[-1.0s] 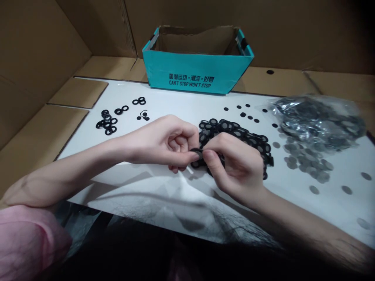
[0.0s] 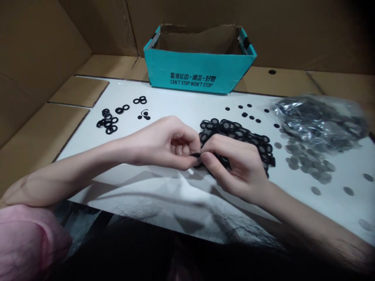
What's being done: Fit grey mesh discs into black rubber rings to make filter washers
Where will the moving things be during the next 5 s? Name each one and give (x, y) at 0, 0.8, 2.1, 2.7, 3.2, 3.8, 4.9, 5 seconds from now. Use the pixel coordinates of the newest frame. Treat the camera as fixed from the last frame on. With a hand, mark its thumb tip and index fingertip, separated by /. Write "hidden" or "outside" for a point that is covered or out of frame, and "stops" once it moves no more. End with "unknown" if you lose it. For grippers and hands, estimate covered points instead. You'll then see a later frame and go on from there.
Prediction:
black rubber ring with grey mesh: (196, 155) (211, 151) (229, 144) hidden hidden hidden hidden hidden
black rubber ring: (119, 111) hidden hidden hidden hidden (119, 108) (139, 99) (139, 99)
left hand: (197, 161)/(192, 162) (209, 163)/(206, 146) (183, 126)/(187, 95) (126, 111)/(119, 105) unknown
right hand: (202, 154)/(205, 167) (212, 142)/(211, 158) (237, 142)/(232, 130) (310, 138)/(298, 141) (277, 146)/(277, 142) (279, 143)/(279, 138) (236, 148)/(232, 151) (239, 146)/(238, 150)

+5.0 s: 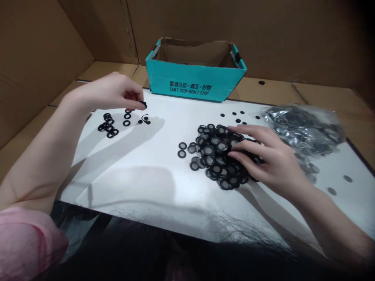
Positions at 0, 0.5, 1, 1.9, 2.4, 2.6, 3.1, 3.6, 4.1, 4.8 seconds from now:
black rubber ring: (143, 105) (192, 151) (199, 155) (194, 161) (198, 151) (194, 155) (199, 149) (201, 147) (200, 146) (196, 151)
grey mesh disc: hidden (206, 155) (200, 155) (195, 161) (199, 151) (195, 156) (199, 150) (201, 148) (200, 147) (196, 151)
left hand: (146, 108)/(140, 109) (194, 160)/(185, 153) (201, 165)/(194, 157) (194, 170)/(187, 167) (201, 159)/(196, 160) (192, 165)/(189, 165) (201, 158)/(195, 159) (201, 157)/(197, 157) (201, 154)/(196, 155) (194, 157)/(189, 159)
right hand: (234, 150)/(233, 154) (209, 152)/(207, 159) (199, 154)/(204, 164) (198, 155)/(203, 170) (203, 150)/(208, 166) (199, 154)/(201, 167) (205, 148)/(206, 161) (204, 149)/(208, 164) (204, 147)/(206, 159) (201, 153)/(200, 164)

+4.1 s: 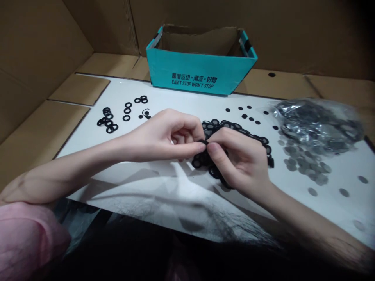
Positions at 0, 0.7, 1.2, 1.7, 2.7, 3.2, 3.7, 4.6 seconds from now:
black rubber ring: (203, 143) (199, 148) (208, 146) (202, 148) (220, 145) hidden hidden hidden
grey mesh disc: (203, 144) (199, 148) (208, 146) (202, 148) (220, 145) hidden hidden hidden
left hand: (204, 151)/(199, 152) (196, 154)/(191, 157) (208, 159)/(209, 143) (206, 153)/(200, 151) (198, 149)/(192, 125) (137, 91)/(126, 94) (139, 109)/(132, 106) (142, 118)/(138, 113)
right hand: (208, 144)/(209, 157) (204, 151)/(202, 161) (210, 141)/(208, 157) (210, 140)/(203, 148) (225, 155)/(216, 143) unknown

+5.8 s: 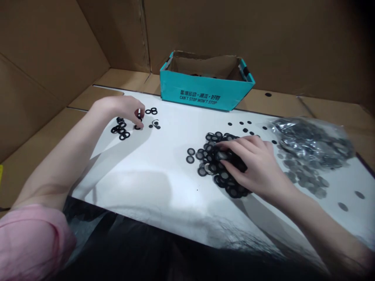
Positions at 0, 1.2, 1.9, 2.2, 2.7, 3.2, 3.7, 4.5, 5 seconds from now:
black rubber ring: hidden (139, 121) (140, 118) (143, 117) (180, 129) (213, 163) (215, 160) (219, 163) (214, 169)
grey mesh disc: hidden hidden (322, 172) (323, 172) (272, 157) (214, 161) (214, 159) (217, 163) (213, 168)
left hand: (145, 126)/(142, 119) (138, 123)/(137, 121) (141, 118)/(141, 119) (145, 118)/(145, 118) (181, 130)/(180, 129) (210, 169)/(205, 160) (215, 166)/(209, 160) (217, 166)/(213, 169) (215, 176)/(207, 172)
right hand: (220, 157)/(214, 147) (301, 178)/(306, 177) (324, 172)/(330, 171) (326, 170)/(328, 169) (271, 159)/(275, 158) (217, 159)/(219, 160) (213, 161)/(211, 163) (218, 163)/(217, 172) (219, 167)/(222, 176)

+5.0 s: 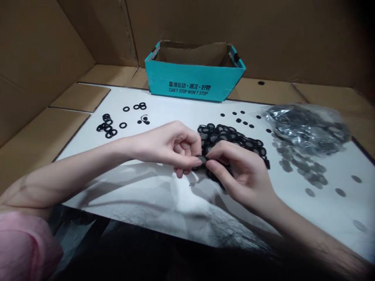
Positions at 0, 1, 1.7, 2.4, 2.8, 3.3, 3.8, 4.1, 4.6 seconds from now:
black rubber ring: (200, 161) (206, 151) (203, 160) (203, 159) (206, 153) (209, 150) (212, 157) (207, 152) (206, 155)
grey mesh disc: (202, 160) (208, 153) (204, 161) (204, 161) (207, 154) (210, 151) (212, 157) (207, 152) (206, 155)
left hand: (203, 169)/(195, 165) (212, 159)/(204, 161) (208, 170)/(197, 170) (205, 172)/(198, 169) (206, 161)/(198, 165) (211, 156)/(205, 158) (215, 172)/(212, 155) (208, 160)/(211, 154) (204, 160)/(198, 159)
right hand: (209, 159)/(212, 168) (211, 155)/(212, 170) (210, 158)/(210, 172) (210, 160)/(211, 172) (210, 158)/(211, 170) (215, 153)/(213, 164) (216, 151)/(213, 172) (210, 154)/(208, 162) (209, 160)/(206, 168)

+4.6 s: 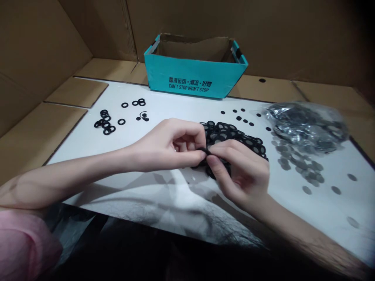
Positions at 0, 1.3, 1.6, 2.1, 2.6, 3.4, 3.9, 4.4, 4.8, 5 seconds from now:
black rubber ring: (121, 122) (121, 122) (121, 122) (121, 121) (121, 121) (146, 129) (191, 143) (201, 153) (206, 149) (206, 149)
grey mesh disc: hidden hidden hidden hidden hidden (312, 159) (208, 158) (205, 149) stops
left hand: (204, 158)/(198, 157) (202, 159)/(196, 161) (189, 144)/(192, 126) (127, 124)/(117, 118) (125, 125)/(120, 119) unknown
right hand: (210, 157)/(206, 166) (198, 158)/(199, 162) (210, 150)/(209, 141) (237, 143)/(229, 131) (315, 162)/(308, 154) (312, 162)/(319, 161) (213, 155)/(215, 139) (208, 150)/(211, 148) (205, 151)/(207, 163) (204, 152)/(207, 169)

